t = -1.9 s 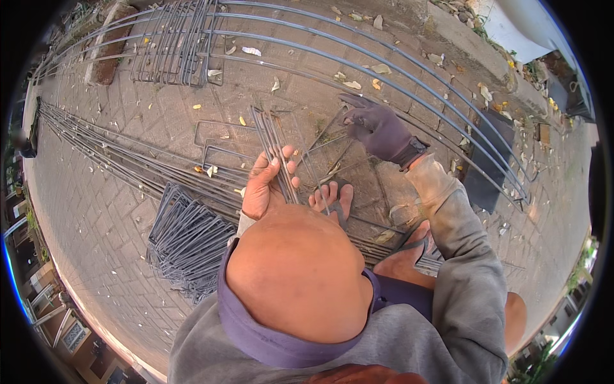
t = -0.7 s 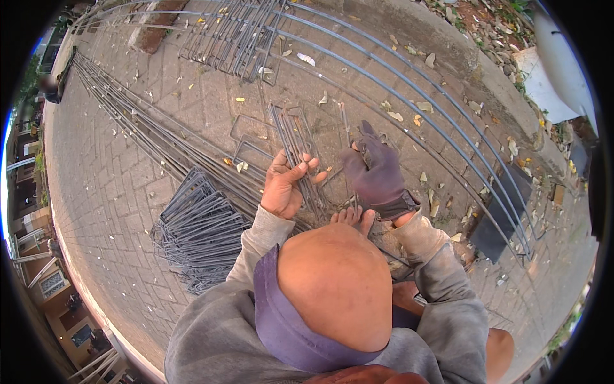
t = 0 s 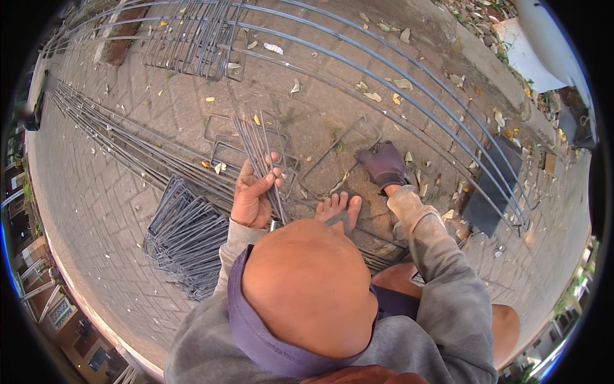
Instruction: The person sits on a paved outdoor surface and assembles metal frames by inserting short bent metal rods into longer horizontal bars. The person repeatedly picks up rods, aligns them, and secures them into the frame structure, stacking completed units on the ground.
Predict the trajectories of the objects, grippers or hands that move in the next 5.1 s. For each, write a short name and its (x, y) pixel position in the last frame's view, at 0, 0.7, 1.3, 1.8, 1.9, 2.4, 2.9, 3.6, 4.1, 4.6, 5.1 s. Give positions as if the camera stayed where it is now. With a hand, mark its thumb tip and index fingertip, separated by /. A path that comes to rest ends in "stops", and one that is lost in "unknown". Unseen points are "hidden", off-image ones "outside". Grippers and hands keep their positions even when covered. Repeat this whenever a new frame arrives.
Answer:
bundle of rectangular steel stirrups: (261, 165) (259, 158) (273, 167) (250, 182) (251, 183) (228, 194) (221, 183) (271, 161) (268, 158) (298, 157) (279, 163)
single rectangular steel stirrup: (338, 158) (325, 139) (281, 157) (271, 161) (265, 162) hidden hidden hidden hidden hidden hidden
single rectangular steel stirrup: (228, 132) (228, 132) (228, 132) (228, 132) (228, 132) (234, 129) (311, 122) (362, 152) (346, 119) (327, 151) hidden
single rectangular steel stirrup: (230, 158) (230, 158) (230, 158) (230, 158) (230, 158) (241, 150) (310, 130) hidden hidden hidden (350, 112)
left hand: (272, 175)/(265, 154) (272, 171)/(261, 146) (285, 181)/(275, 157) (265, 195)/(251, 170) (264, 194)/(251, 169) (234, 196)/(221, 180) (229, 186)/(214, 170) (281, 168)/(272, 152) (282, 169)/(270, 151) (311, 173)/(303, 153) (294, 174)/(282, 156)
right hand: (362, 151)/(376, 156) (326, 135)/(337, 134) (288, 147)/(297, 149) (273, 129)/(276, 132) (264, 128)/(267, 131) (255, 144)/(265, 142) (336, 141)/(339, 133) (360, 156)/(359, 151) (358, 114)/(361, 118) (322, 140)/(323, 147) (342, 152)/(354, 142)

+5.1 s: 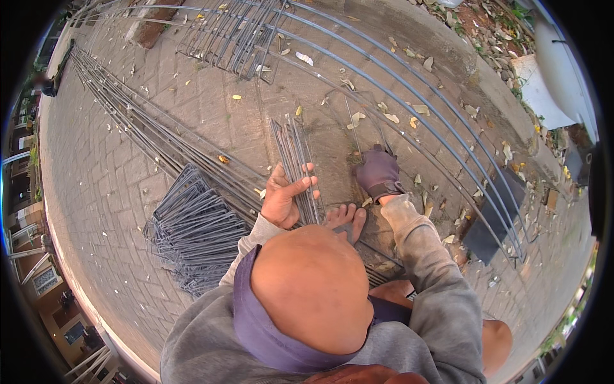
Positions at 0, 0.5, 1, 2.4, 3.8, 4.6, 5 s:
bundle of rectangular steel stirrups: (296, 168) (284, 155) (308, 153) (300, 172) (290, 154) (520, 181) (513, 208)
single rectangular steel stirrup: (367, 130) (353, 163) (358, 165) hidden hidden hidden hidden
single rectangular steel stirrup: hidden (339, 109) (339, 109) (348, 122) (370, 199) (535, 197) (513, 208)
left hand: (310, 180)/(300, 161) (298, 167)/(288, 147) (323, 170)/(313, 147) (312, 192)/(305, 167) (303, 183)/(295, 152) (518, 204)/(529, 179) (515, 223)/(521, 203)
right hand: (356, 167)/(368, 159) (372, 138)/(361, 137) (375, 131)/(375, 139) (358, 145)/(367, 141) (397, 184)/(394, 171) (565, 175)/(553, 171) (533, 194)/(522, 191)

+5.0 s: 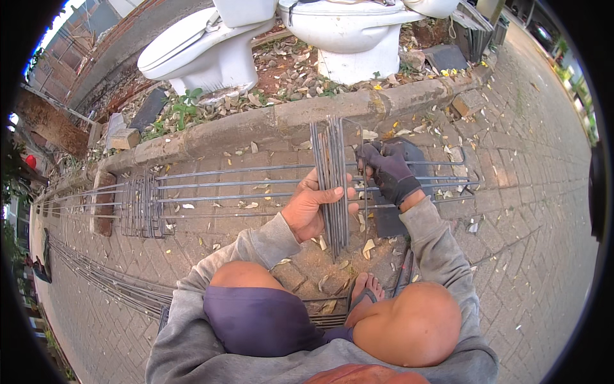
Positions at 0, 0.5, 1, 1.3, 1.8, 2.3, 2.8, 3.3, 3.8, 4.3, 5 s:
bundle of rectangular steel stirrups: (331, 182) (359, 170) (448, 160) (494, 192) (486, 140) (468, 157) (481, 163) (481, 178) (481, 191) (478, 202) (476, 203)
long hooked steel bars: (240, 187) (240, 187) (240, 187) (240, 187) (283, 201) (282, 204) (279, 206) (274, 206) (270, 207) (267, 208) (272, 217)
left hand: (343, 190)/(342, 170) (369, 173)/(372, 156) (451, 177)/(451, 164) (400, 257)/(407, 255) (301, 190)/(309, 178) (289, 182)/(292, 165) (287, 181)/(292, 169) (287, 180)/(292, 165) (289, 181)/(294, 169) (284, 185)/(294, 181) (287, 190)/(305, 188)
right hand: (365, 146)/(358, 155) (373, 185)/(370, 186) (445, 187)/(437, 190) (497, 204)/(491, 213) (486, 163)/(490, 167) (480, 175)/(483, 170) (494, 182)/(492, 177) (495, 192)/(494, 192) (491, 206)/(489, 205) (487, 208)/(490, 208) (488, 214)/(483, 201)

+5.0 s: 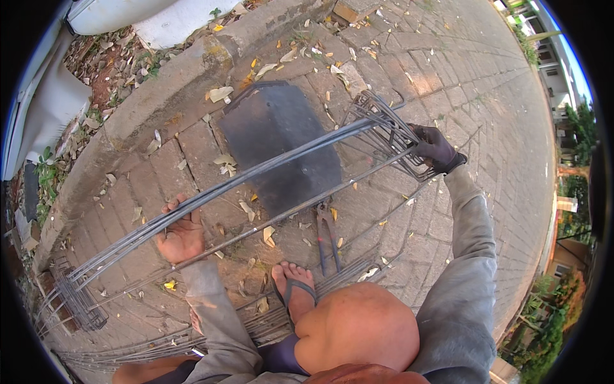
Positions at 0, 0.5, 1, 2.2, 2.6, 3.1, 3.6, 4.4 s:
bundle of rectangular steel stirrups: (393, 134) (329, 158) (184, 209) (203, 210) (227, 203) (269, 173) (157, 218) (68, 340)
group of rectangular steel stirrups: (77, 296) (77, 296) (77, 296) (74, 310) (73, 295) (61, 316) (60, 323) (60, 323)
long hooked steel bars: (178, 216) (174, 211) (141, 222) (100, 246) stops
left hand: (152, 220)/(165, 211) (155, 214)/(163, 194) (165, 194)/(170, 168) (81, 274)/(67, 265) (68, 279)/(57, 269) (59, 296)/(50, 297) (114, 325)/(110, 332) (112, 322)/(109, 327)
right hand: (414, 148)/(403, 128) (355, 185)/(349, 158) (231, 223)/(229, 196) (252, 208)/(257, 196) (262, 206)/(278, 195) (292, 173)/(299, 162) (197, 207)/(200, 195) (66, 306)/(67, 305)

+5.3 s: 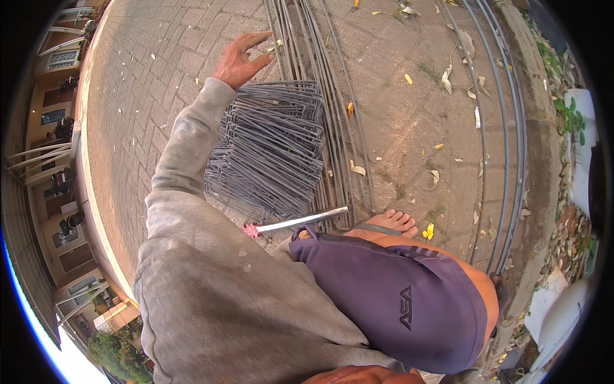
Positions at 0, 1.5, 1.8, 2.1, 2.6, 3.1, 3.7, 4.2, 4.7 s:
thick bundle of dark steel stirrups: hidden (274, 165) (240, 155) (525, 79) (460, 376) (421, 300) (406, 277) (404, 254) (410, 277)
long-handled wire pincers: hidden hidden hidden hidden outside (387, 319) (425, 357) (503, 289) (503, 289)
left hand: (270, 58)/(269, 34) (262, 160)/(268, 158) (241, 156)/(237, 143) unknown
right hand: (486, 284)/(488, 277) (476, 245)/(480, 241) (485, 252)/(490, 243) (523, 289)/(531, 280) outside (380, 323)/(381, 332) (415, 366)/(421, 372) (425, 326)/(425, 322) (407, 300)/(404, 288)

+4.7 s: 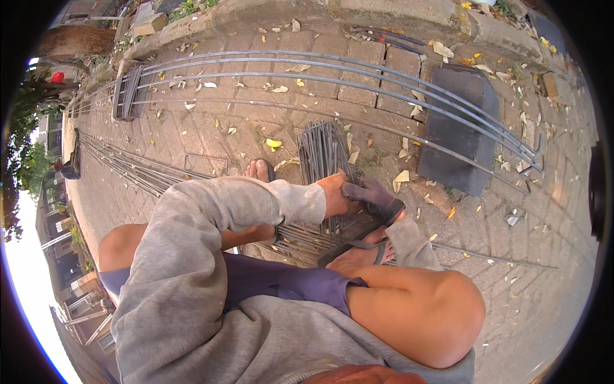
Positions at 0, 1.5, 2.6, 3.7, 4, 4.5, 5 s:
thick bundle of dark steel stirrups: (326, 175) (337, 174) (349, 171) (303, 137) (320, 152) stops
few dark steel stirrups: hidden hidden (410, 189) (412, 189) (375, 165) (375, 156) (382, 190)
left hand: (339, 207)/(343, 201) (355, 165)/(367, 161) (359, 170)/(365, 162) (311, 125)/(313, 125) (337, 147)/(337, 143) (309, 129)/(287, 115) (396, 204)/(403, 201)
right hand: (346, 187)/(339, 186) (375, 173)/(383, 184) (409, 223)/(405, 225) (400, 225)/(399, 228) (367, 210)/(380, 202) (362, 181)/(384, 165) (388, 229)/(388, 226)

